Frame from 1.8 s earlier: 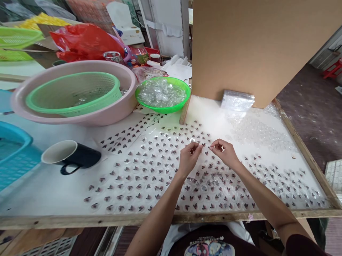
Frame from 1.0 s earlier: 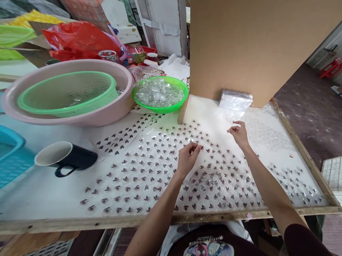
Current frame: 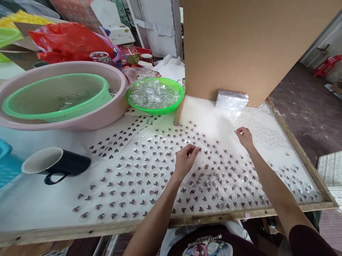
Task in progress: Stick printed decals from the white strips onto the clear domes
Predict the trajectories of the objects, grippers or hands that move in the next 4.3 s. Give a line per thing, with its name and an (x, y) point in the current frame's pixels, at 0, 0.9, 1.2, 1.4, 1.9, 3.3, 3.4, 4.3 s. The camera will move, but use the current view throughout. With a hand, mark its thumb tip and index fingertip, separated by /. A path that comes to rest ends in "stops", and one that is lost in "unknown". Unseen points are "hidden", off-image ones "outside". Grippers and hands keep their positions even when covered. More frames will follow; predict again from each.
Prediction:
nearly empty white decal strip: (196, 164) (196, 164) (197, 162) (195, 169) (194, 173) (192, 168) stops
left hand: (198, 148)/(198, 153) (198, 148)/(197, 153) (198, 147)/(197, 154) (199, 148)/(199, 146) (198, 147)/(197, 153) (192, 143)/(190, 152) stops
right hand: (236, 132)/(236, 132) (227, 138)/(229, 140) (204, 152)/(206, 151) (205, 152)/(207, 156) (210, 145)/(210, 146) (238, 140)/(242, 134) (238, 140)/(241, 134) (238, 136)/(238, 137)

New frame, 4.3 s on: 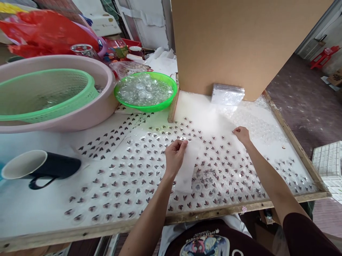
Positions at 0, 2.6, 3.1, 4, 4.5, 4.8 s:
white strip of printed decals: (106, 141) (106, 141) (107, 140) (236, 160) (240, 196) (248, 222)
left hand: (187, 141)/(184, 149) (135, 144)/(132, 141) (113, 150)/(111, 152) (195, 175)/(198, 173) (214, 196)/(213, 184) (221, 196)/(217, 179)

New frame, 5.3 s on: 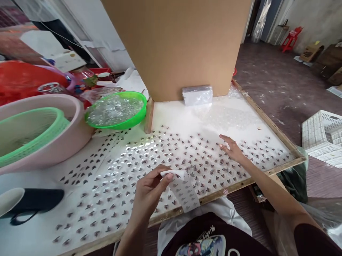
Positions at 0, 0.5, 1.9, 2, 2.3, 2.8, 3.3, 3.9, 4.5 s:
white strip of printed decals: (185, 191) (167, 174) (135, 159) (133, 159) (130, 156) (137, 154) (147, 159) (158, 161) (158, 171)
left hand: (172, 175)/(172, 174) (154, 152)/(156, 156) (131, 157)/(137, 165) (128, 157)/(134, 165) (127, 155)/(132, 165) (133, 151)/(138, 160) (139, 152)/(144, 158) (153, 150)/(155, 151) (160, 151)/(162, 152)
right hand: (218, 146)/(216, 137) (208, 162)/(203, 150) (159, 145)/(159, 134) (154, 148)/(152, 140) (164, 128)/(157, 123) (190, 122)/(190, 115) (188, 130)/(184, 124) (181, 132)/(178, 128) (164, 148)/(169, 151)

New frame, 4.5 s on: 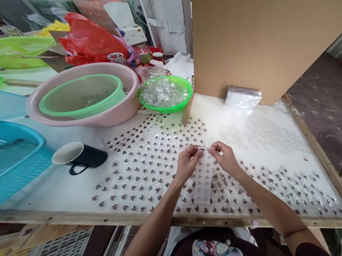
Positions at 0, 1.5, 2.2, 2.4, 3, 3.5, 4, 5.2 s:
white strip of printed decals: (204, 176) (198, 180) stops
left hand: (203, 150)/(203, 151) (212, 155)/(208, 163) (209, 156)/(208, 161) stops
right hand: (208, 148)/(210, 152) (213, 152)/(217, 141) (250, 142)/(255, 137) (248, 144)/(252, 138) (244, 142)/(244, 143) (241, 145)/(241, 146) (239, 147)/(240, 145) (234, 152)/(233, 147)

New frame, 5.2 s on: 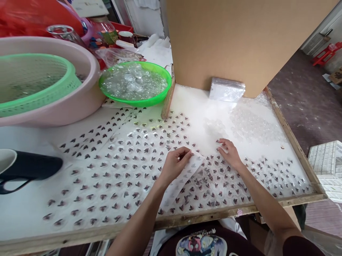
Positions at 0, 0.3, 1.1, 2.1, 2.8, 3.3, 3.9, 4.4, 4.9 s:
white strip of printed decals: (182, 179) (182, 178) (184, 180) (187, 174) (186, 174) (187, 175) (187, 176) (188, 173) (187, 176)
right hand: (219, 147)/(218, 142) (207, 156)/(204, 156) (197, 153)/(197, 152) (230, 133)/(238, 127) (228, 136)/(228, 127) (225, 134)/(225, 132) (220, 135)/(220, 133) (203, 151)/(203, 148) (201, 153)/(202, 155)

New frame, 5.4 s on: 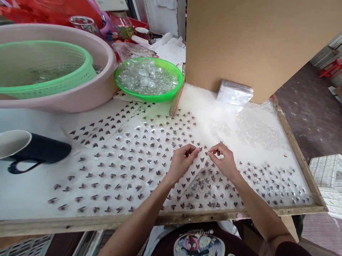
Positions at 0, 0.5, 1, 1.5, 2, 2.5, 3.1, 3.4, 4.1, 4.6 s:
left hand: (200, 149)/(198, 155) (201, 151)/(198, 157) (200, 151)/(198, 157) (200, 151)/(198, 158) (200, 151)/(198, 157) (198, 147)/(191, 157) (198, 147)/(196, 153) (199, 148)/(196, 155) stops
right hand: (210, 152)/(210, 153) (214, 140)/(221, 132) (219, 136)/(223, 129) (219, 133)/(219, 129) (215, 132)/(214, 132) (205, 145)/(205, 147) (206, 150)/(207, 152) (205, 144)/(208, 137) (232, 131)/(238, 126) (227, 134)/(231, 127)

